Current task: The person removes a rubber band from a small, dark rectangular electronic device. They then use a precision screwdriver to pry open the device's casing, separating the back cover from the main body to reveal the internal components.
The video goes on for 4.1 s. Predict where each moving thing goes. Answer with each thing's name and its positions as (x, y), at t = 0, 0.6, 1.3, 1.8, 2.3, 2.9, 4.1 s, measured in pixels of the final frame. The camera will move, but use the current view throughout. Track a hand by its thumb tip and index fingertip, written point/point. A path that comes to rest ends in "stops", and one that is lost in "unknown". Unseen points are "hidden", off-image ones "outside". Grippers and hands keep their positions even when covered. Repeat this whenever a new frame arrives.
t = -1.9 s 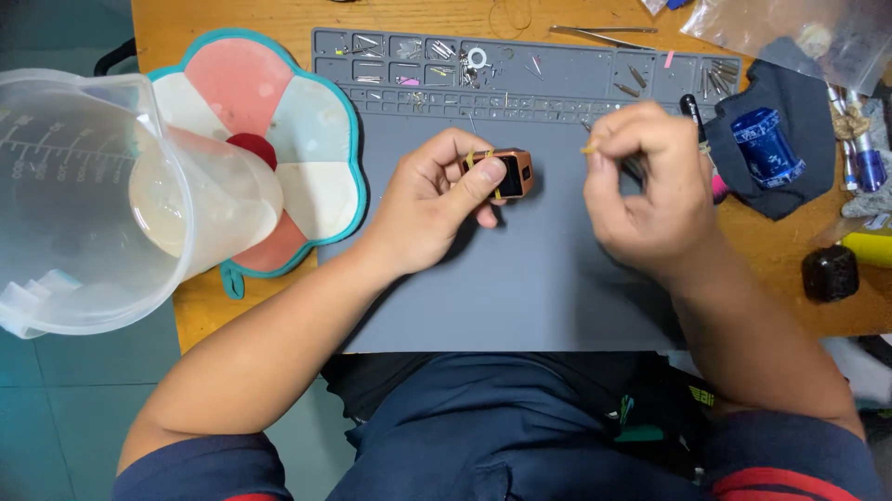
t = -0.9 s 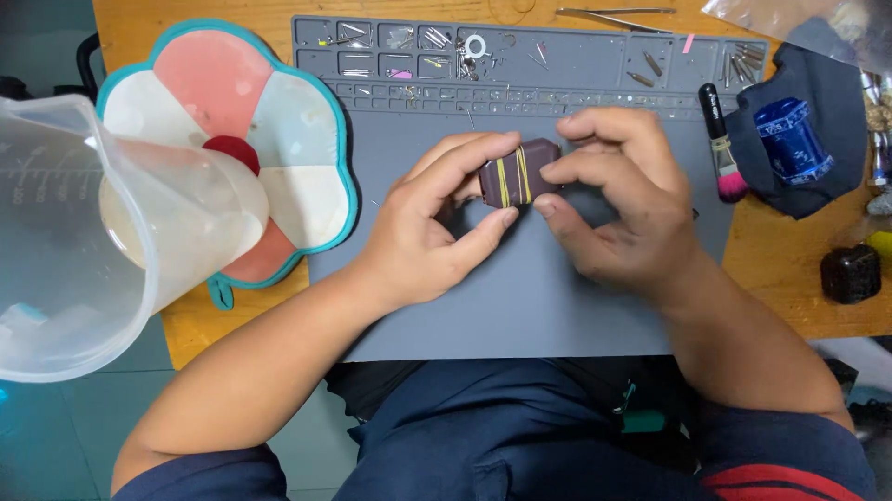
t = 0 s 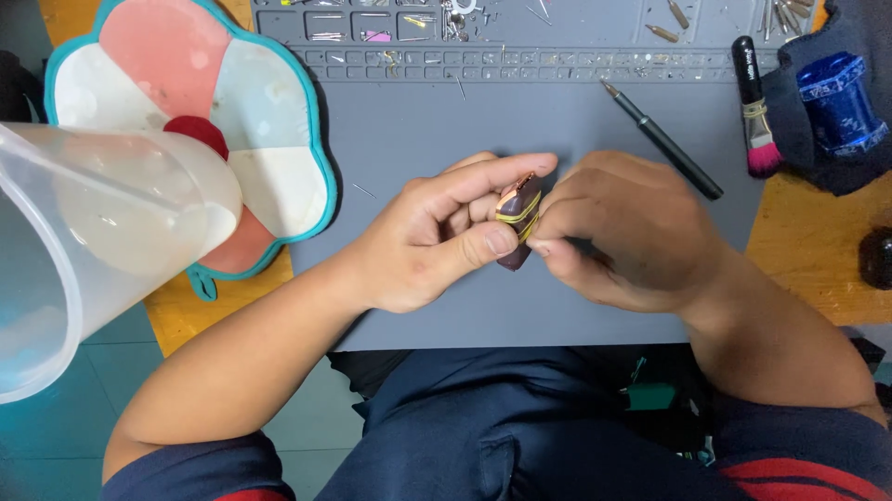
dark purple and rose-gold device body: (517, 220) (519, 226) (511, 199) (460, 135) (452, 162) (498, 183) (500, 174)
dark purple back cover: (520, 221) (520, 226) (512, 199) (464, 135) (452, 162) (495, 187) (484, 186)
yellow rubber band: (527, 227) (529, 229) (526, 220) (573, 152) hidden hidden hidden
yellow rubber band: (517, 212) (519, 212) (506, 177) (442, 106) (459, 143) (497, 182) (502, 171)
left hand: (510, 236)/(547, 163) (514, 233)/(554, 175) (496, 198)/(523, 160) (427, 113)/(459, 100) (421, 134)/(497, 98) (489, 221)/(516, 138) (502, 208)/(493, 137)
right hand: (544, 234)/(541, 239) (542, 233)/(546, 245) (552, 224)/(563, 225) (612, 139)/(626, 142) outside (520, 194)/(529, 183) (534, 169)/(535, 165)

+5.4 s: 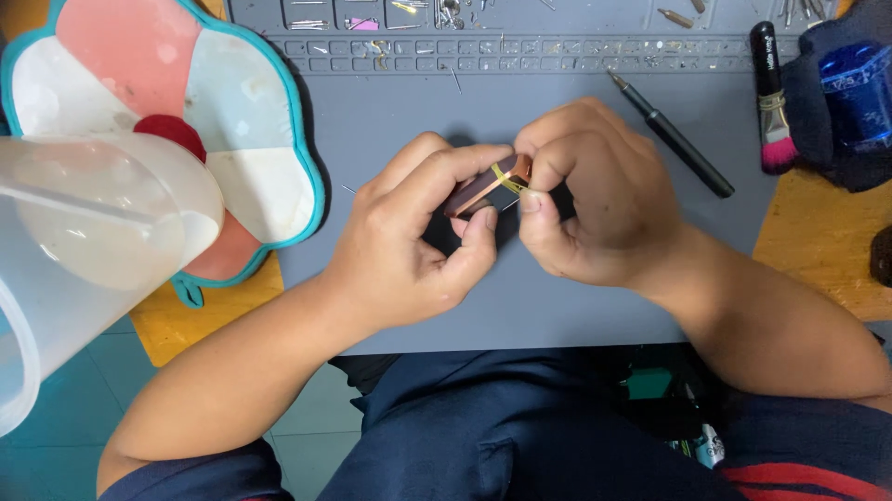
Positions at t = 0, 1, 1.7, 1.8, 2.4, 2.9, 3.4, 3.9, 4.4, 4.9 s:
dark purple and rose-gold device body: (488, 188) (457, 116) (516, 177) (517, 177) (506, 167) (515, 201) (520, 216) (522, 215) (525, 213) (518, 220)
dark purple back cover: (482, 185) hidden (516, 177) (517, 177) (506, 167) (515, 201) (520, 216) (522, 215) (525, 213) (518, 220)
dark precision screwdriver: (673, 136) (673, 136) (673, 136) (673, 136) (673, 136) (641, 105) (762, 21) hidden hidden hidden
metal screwdriver bit: (613, 77) (613, 77) (613, 77) (613, 77) (613, 77) (621, 90) outside outside stops
metal screwdriver bit: (676, 18) (676, 18) (676, 18) (676, 18) (676, 18) (676, 18) (676, 18) (665, 33) (652, 50) (638, 68)
left hand: (483, 209)/(506, 158) (428, 151)/(454, 90) (520, 221)/(517, 135) (523, 223)/(520, 140) (517, 210)/(515, 127) (509, 234)/(527, 183) (520, 242)/(536, 190) (522, 242)/(539, 191) (527, 249)/(539, 196) (523, 218)/(524, 169)
right hand: (530, 189)/(543, 190) outside (557, 174)/(533, 130) (571, 168)/(529, 124) (581, 168)/(554, 111) (645, 113)/(638, 86) (747, 3)/(734, 21) (694, 11)/(702, 13) (691, 17)/(708, 23) (661, 72)/(675, 73)

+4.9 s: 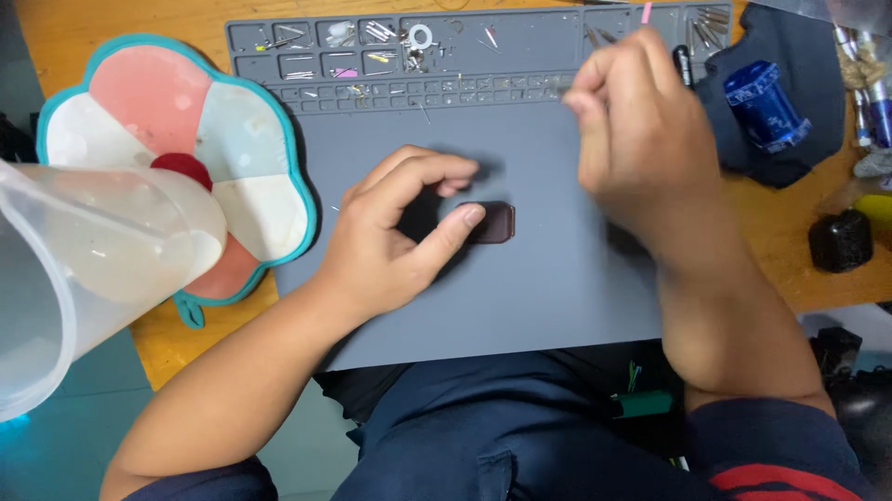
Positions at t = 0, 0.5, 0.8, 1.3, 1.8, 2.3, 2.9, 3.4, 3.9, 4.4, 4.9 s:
dark purple and rose-gold device body: (488, 223) (488, 223) (488, 223) (489, 220) (490, 217) (480, 196) (471, 193) (467, 213) (476, 221) (478, 199) (476, 185)
dark purple back cover: (488, 223) (488, 223) (488, 223) (489, 220) (490, 217) (480, 196) (470, 193) (465, 216) (471, 223) (478, 199) (485, 183)
dark precision screwdriver: hidden (512, 194) (490, 196) (495, 221) (598, 93) (592, 181) (543, 213) (524, 245) (523, 248) (523, 242) (541, 231)
metal screwdriver bit: (564, 96) (475, 201) (471, 197) (484, 216) (514, 151) (553, 69) (503, 129) (527, 177) (535, 183) (538, 166) (511, 131)
left hand: (476, 213)/(473, 173) (452, 209)/(448, 201) (454, 204)/(451, 198) (466, 210)/(472, 214) (497, 248)/(483, 181) (488, 221)/(469, 167) (477, 219)/(462, 165) (458, 217)/(447, 190) (449, 210)/(460, 198) (452, 218)/(453, 212) (477, 223)/(453, 140)
right hand: (579, 97)/(589, 96) (491, 199)/(486, 178) (487, 204)/(479, 167) (500, 228)/(485, 203) (599, 111)/(586, 122) (540, 131)/(557, 90) (489, 226)/(502, 172) (486, 236)/(501, 220) (485, 236)/(503, 220) (493, 233)/(512, 209) (496, 231)/(516, 171)

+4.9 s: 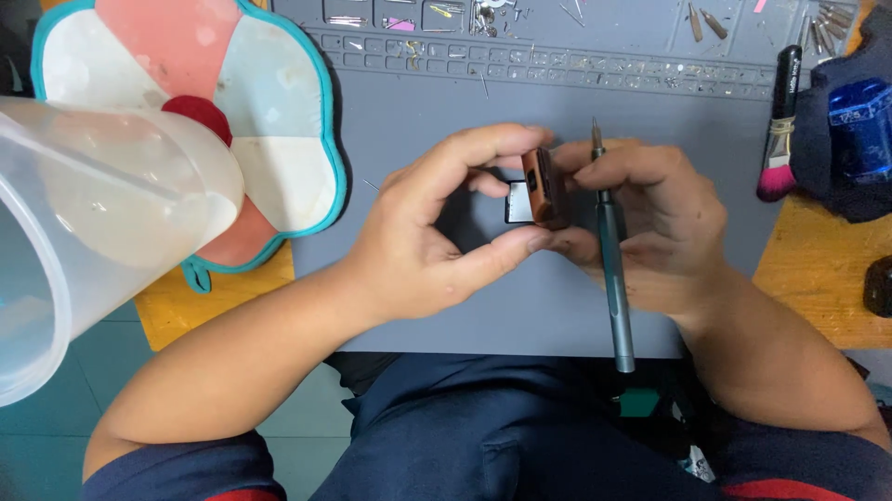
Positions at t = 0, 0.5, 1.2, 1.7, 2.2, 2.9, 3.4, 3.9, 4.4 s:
dark purple and rose-gold device body: (541, 188) (476, 198) (494, 221) (494, 211) (499, 208) (496, 210) (486, 210) (498, 220) (513, 226)
dark purple back cover: (552, 186) (476, 198) (494, 221) (494, 211) (499, 208) (496, 210) (486, 210) (497, 227) (508, 232)
dark precision screwdriver: (612, 253) (680, 283) (704, 298) (701, 297) (701, 300) (691, 299) (684, 276) (716, 242) (706, 283)
metal screwdriver bit: (596, 131) (593, 191) (554, 241) (552, 226) (555, 226) (550, 221) (542, 220) (568, 212) (550, 239)
left hand: (541, 236)/(532, 136) (450, 153)/(541, 161) (489, 150)/(550, 220) (484, 142)/(550, 205) (483, 143)/(554, 193) (474, 146)/(549, 192) (461, 144)/(548, 184) (488, 185)/(564, 199) (500, 187)/(562, 228)
right hand: (556, 244)/(595, 181) (625, 270)/(587, 216) (596, 282)/(594, 238) (583, 273)/(587, 229) (577, 263)/(586, 223) (565, 250)/(568, 228) (569, 249)/(566, 223) (609, 241)/(617, 219) (578, 263)/(585, 249)

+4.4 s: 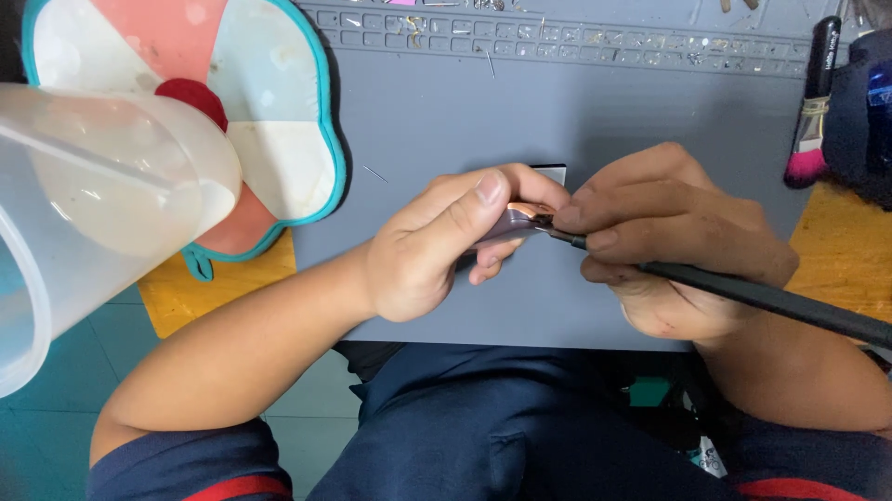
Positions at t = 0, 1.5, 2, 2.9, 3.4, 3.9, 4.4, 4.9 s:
dark purple and rose-gold device body: (516, 220) (528, 215) (537, 210) (551, 201) (547, 233) (542, 211) (551, 235) (528, 148)
dark purple back cover: (510, 227) hidden hidden (556, 206) (548, 240) (549, 214) (553, 239) (532, 144)
dark precision screwdriver: (725, 285) (706, 255) (702, 197) (667, 235) (631, 264) (631, 252) (621, 265) (684, 316)
metal screwdriver bit: (556, 234) hidden hidden (656, 108) (620, 153) (639, 137) (623, 160) (585, 207)
left hand: (501, 179)/(569, 222) (520, 193)/(545, 204) (522, 182)/(524, 223) (544, 223)/(566, 155) (551, 229)/(583, 196) (533, 211)/(568, 169) (551, 231)/(591, 193) (516, 187)/(503, 93)
right hand: (586, 260)/(593, 246) (547, 247)/(541, 231) (538, 230)/(531, 216) (550, 266)/(620, 192) (522, 277)/(582, 241) (527, 271)/(573, 221) (526, 278)/(590, 249) (618, 272)/(627, 244)

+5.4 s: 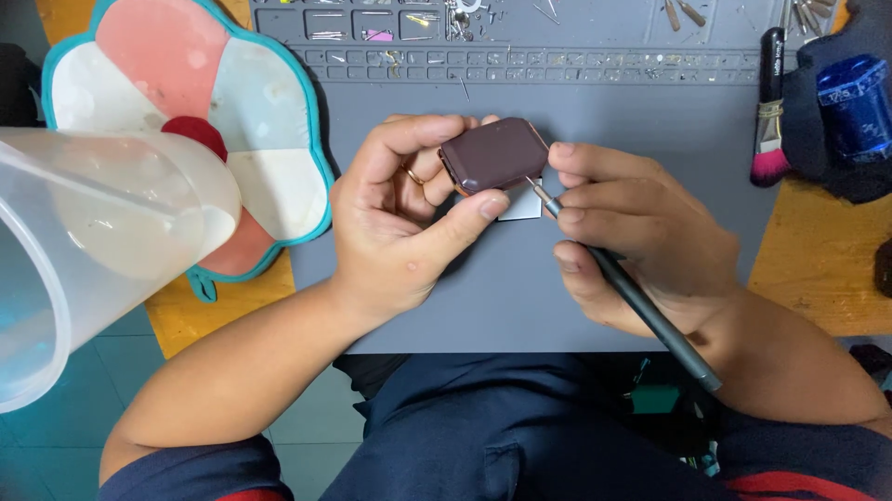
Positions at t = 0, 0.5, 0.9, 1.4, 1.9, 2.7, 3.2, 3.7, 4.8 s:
dark purple and rose-gold device body: (493, 157) (491, 160) (490, 160) (515, 196) (475, 161) (477, 192) (475, 209) (483, 215) (433, 160)
dark purple back cover: (495, 154) (494, 156) (493, 157) (524, 195) (616, 122) (607, 123) stops
dark precision screwdriver: (627, 288) (639, 284) (634, 292) (634, 235) (674, 163) (665, 267) (624, 287) (634, 251) (665, 176)
small battery with yellow tape: hidden hidden hidden hidden (474, 150) (485, 188) (487, 206) (496, 225) (572, 148)
metal screwdriver bit: (538, 189) (540, 183) (542, 188) (580, 113) (669, 52) (523, 194) (500, 209) hidden (665, 36)
left hand: (495, 206)/(456, 134) (502, 204)/(460, 134) (496, 201)/(458, 130) (511, 238)/(491, 133) (440, 150)/(481, 86) (499, 202)/(516, 130) (500, 215)/(529, 144) (511, 232)/(532, 183) (470, 158)/(462, 121)
right hand: (564, 244)/(566, 219) (566, 221)/(565, 215) (571, 228)/(567, 218) (533, 241)/(562, 183) (622, 156)/(633, 118) (568, 252)/(570, 212) (538, 259)/(529, 233) (534, 248)/(527, 225) (594, 152)/(619, 133)

